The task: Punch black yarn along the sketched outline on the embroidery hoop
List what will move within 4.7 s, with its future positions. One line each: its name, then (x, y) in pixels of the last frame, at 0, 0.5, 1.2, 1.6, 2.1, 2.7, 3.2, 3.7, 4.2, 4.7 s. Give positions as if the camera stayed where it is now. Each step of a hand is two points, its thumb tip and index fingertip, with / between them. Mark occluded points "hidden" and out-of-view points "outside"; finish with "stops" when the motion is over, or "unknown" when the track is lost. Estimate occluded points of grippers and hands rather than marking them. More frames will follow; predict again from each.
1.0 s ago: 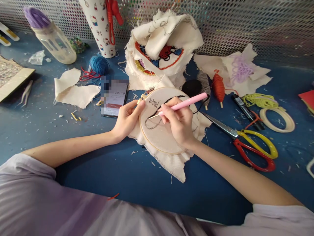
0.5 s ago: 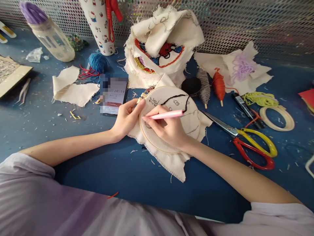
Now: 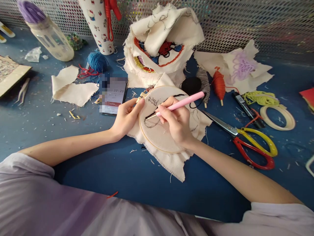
pink punch needle: (180, 104) (169, 109) (178, 101) (179, 107) (152, 116) (178, 103) (178, 106) (173, 113) (185, 114) (167, 122)
right hand: (159, 105)/(161, 114) (146, 118)/(149, 119) (162, 104)/(161, 112) (153, 115)/(156, 118) (140, 123)/(145, 123) (159, 109)/(158, 115) (153, 116)/(155, 120) (150, 120)/(152, 124) (161, 117)/(161, 121) (148, 124)/(149, 128)

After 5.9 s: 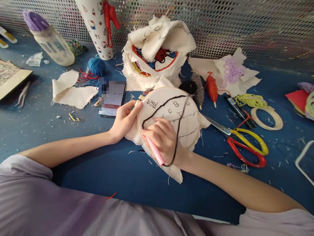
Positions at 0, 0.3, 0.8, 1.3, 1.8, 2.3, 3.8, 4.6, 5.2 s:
pink punch needle: (155, 151) (174, 128) (184, 119) (167, 132) (172, 123) (186, 120) (175, 115) (182, 121) (177, 127)
left hand: (145, 101)/(141, 113) (152, 114)/(144, 111) (152, 119)/(143, 112) (151, 117)/(144, 113) (152, 121)/(148, 110) (152, 122)/(147, 111) (145, 114)/(140, 106) (149, 114)/(141, 107) (147, 112)/(140, 107)
right hand: (147, 135)/(143, 137) (152, 128)/(149, 127) (161, 120)/(164, 123) (148, 129)/(150, 132) (153, 126)/(153, 127) (165, 122)/(167, 124) (155, 116)/(159, 122) (159, 118)/(163, 124) (154, 124)/(158, 128)

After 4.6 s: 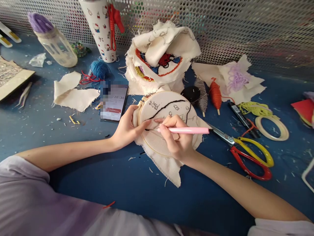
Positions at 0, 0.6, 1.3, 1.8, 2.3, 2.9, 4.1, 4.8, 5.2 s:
pink punch needle: (184, 130) (179, 135) (187, 125) (164, 146) (187, 122) (175, 130) (187, 120) (189, 122) (176, 129)
right hand: (161, 125)/(165, 132) (155, 131)/(160, 136) (164, 122)/(168, 129) (150, 133)/(150, 140) (164, 120)/(166, 126) (155, 127)/(157, 131) (166, 119)/(167, 127) (167, 119)/(168, 127) (154, 128)/(157, 132)

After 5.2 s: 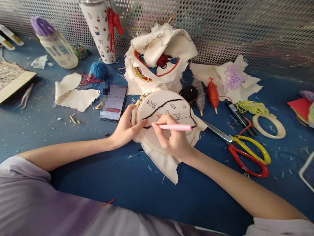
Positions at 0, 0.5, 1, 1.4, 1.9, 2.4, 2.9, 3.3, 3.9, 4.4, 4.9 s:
pink punch needle: (174, 127) (184, 119) (183, 125) (179, 128) (172, 128) (186, 121) (189, 121) (183, 126) (186, 121) (176, 127) (191, 117)
right hand: (152, 126)/(156, 130) (164, 117)/(165, 125) (160, 123)/(163, 129) (157, 125)/(161, 129) (154, 125)/(157, 131) (165, 120)/(164, 126) (167, 119)/(167, 125) (161, 123)/(164, 129) (161, 120)/(164, 127) (156, 124)/(161, 131) (170, 115)/(171, 124)

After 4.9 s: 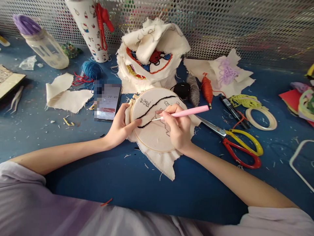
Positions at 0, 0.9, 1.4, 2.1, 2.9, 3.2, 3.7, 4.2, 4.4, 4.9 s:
pink punch needle: (184, 113) (171, 117) (183, 113) (173, 122) (182, 111) (183, 110) (181, 111) (184, 111) (180, 115) (183, 109)
right hand: (163, 111)/(166, 121) (148, 121)/(152, 125) (161, 114)/(164, 120) (153, 120)/(157, 126) (161, 112)/(166, 118) (162, 111)/(166, 117) (159, 112)/(165, 119) (162, 111)/(166, 117) (159, 115)/(163, 121) (163, 110)/(168, 116)

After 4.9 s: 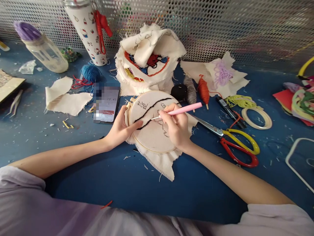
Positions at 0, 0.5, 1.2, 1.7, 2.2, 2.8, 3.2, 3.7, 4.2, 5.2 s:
pink punch needle: (181, 110) (154, 143) (177, 114) (182, 111) (182, 110) (170, 121) (183, 112) (166, 120) (183, 112) (183, 109)
left hand: (144, 121)/(134, 114) (144, 121)/(135, 112) (144, 119)/(134, 112) (143, 120)/(134, 112) (143, 119)/(134, 112) (144, 120)/(134, 112) (143, 121)/(134, 113) (143, 122)/(136, 109) stops
right hand: (161, 111)/(166, 117) (149, 125)/(151, 131) (160, 111)/(158, 119) (169, 106)/(165, 116) (169, 106)/(165, 115) (154, 117)/(153, 120) (167, 109)/(165, 116) (150, 119)/(151, 123) (166, 109)/(165, 116) (166, 106)/(168, 114)

